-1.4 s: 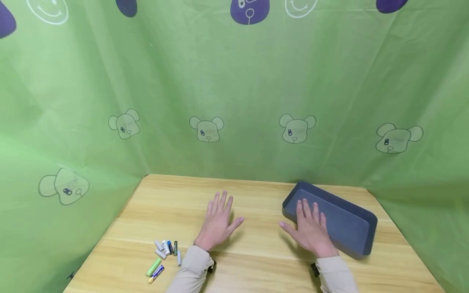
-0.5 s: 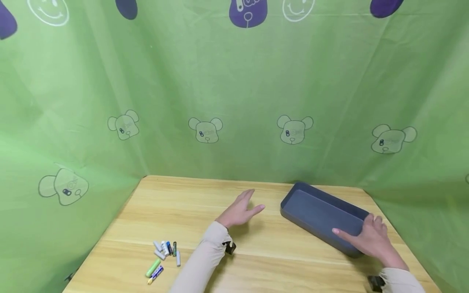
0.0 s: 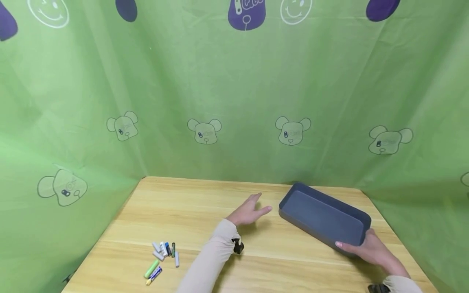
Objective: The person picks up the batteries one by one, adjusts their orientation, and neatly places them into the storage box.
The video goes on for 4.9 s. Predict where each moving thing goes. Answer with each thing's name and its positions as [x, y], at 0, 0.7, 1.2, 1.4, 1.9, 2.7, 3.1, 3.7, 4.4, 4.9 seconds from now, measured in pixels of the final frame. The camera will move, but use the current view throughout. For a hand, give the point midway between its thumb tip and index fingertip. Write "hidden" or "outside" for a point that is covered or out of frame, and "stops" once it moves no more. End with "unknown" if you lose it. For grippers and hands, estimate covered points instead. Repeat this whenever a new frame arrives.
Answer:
dark gray storage tray: [325, 219] [322, 220] [318, 222] [319, 222] [317, 222] [302, 220] [293, 219] [276, 217] [259, 216] [252, 218]
left hand: [276, 198] [286, 202] [295, 210] [302, 213] [301, 215] [288, 214] [277, 213] [261, 213] [245, 215] [237, 217]
right hand: [363, 234] [364, 235] [360, 233] [360, 234] [360, 234] [343, 230] [333, 228] [315, 223] unknown

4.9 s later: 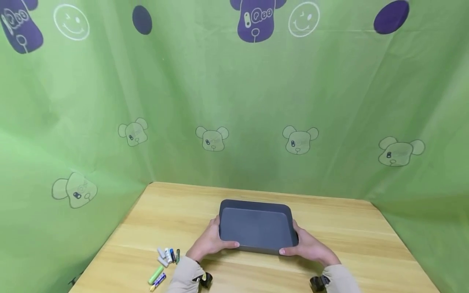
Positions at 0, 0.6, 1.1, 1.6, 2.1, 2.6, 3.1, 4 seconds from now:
left hand: [242, 225] [236, 228] [236, 227] [236, 227] [235, 226] [213, 221] [189, 233] [191, 252]

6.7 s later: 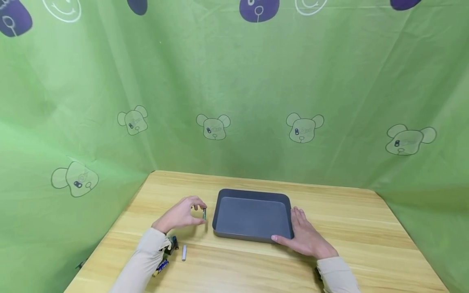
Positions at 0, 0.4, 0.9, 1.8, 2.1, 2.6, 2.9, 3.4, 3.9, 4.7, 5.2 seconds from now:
black and green battery: [204, 214] [211, 210] [216, 210] [222, 214] stops
left hand: [218, 214] [223, 210] [229, 210] [234, 213] [235, 214] [234, 213] [234, 215] [234, 215] [233, 211] [204, 212] [197, 230]

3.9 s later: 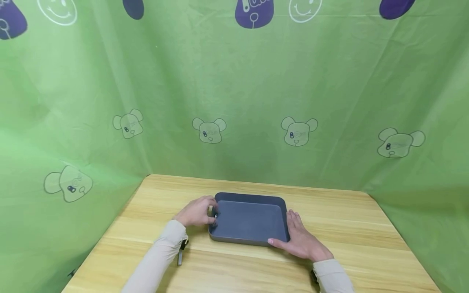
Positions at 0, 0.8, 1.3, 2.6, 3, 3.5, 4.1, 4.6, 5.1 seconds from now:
light gray battery: [180, 258] [180, 258] [180, 258] [181, 257] [181, 257] [182, 254] [187, 242] [192, 230] [197, 223]
left hand: [229, 214] [200, 215] [193, 234] [194, 257] [195, 256] [196, 252] [201, 243] [205, 231] [210, 223]

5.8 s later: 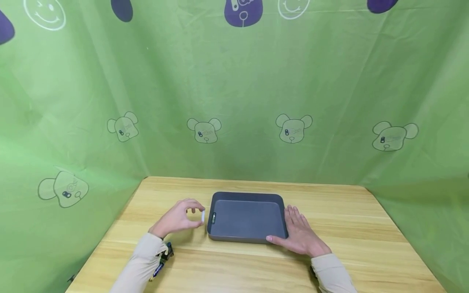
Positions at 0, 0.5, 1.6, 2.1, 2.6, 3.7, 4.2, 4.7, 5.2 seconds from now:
light gray battery: [203, 216] [210, 214] [217, 217] stops
left hand: [216, 215] [223, 213] [230, 217] [230, 217] [230, 217] [229, 217] [210, 208] [191, 225] [185, 240]

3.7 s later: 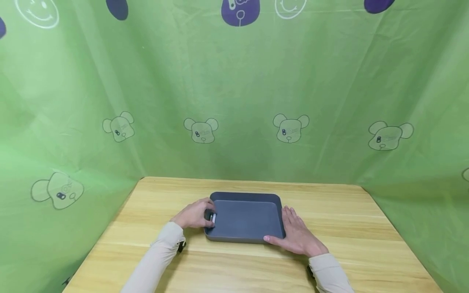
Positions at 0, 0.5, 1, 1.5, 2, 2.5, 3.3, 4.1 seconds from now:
blue and black battery: [167, 249] [167, 249] [167, 249] [167, 249] [167, 247] [167, 242] [168, 234] [172, 234]
left hand: [227, 217] [207, 208] [188, 226] [182, 241] [185, 245] [192, 236] [185, 232] [187, 234]

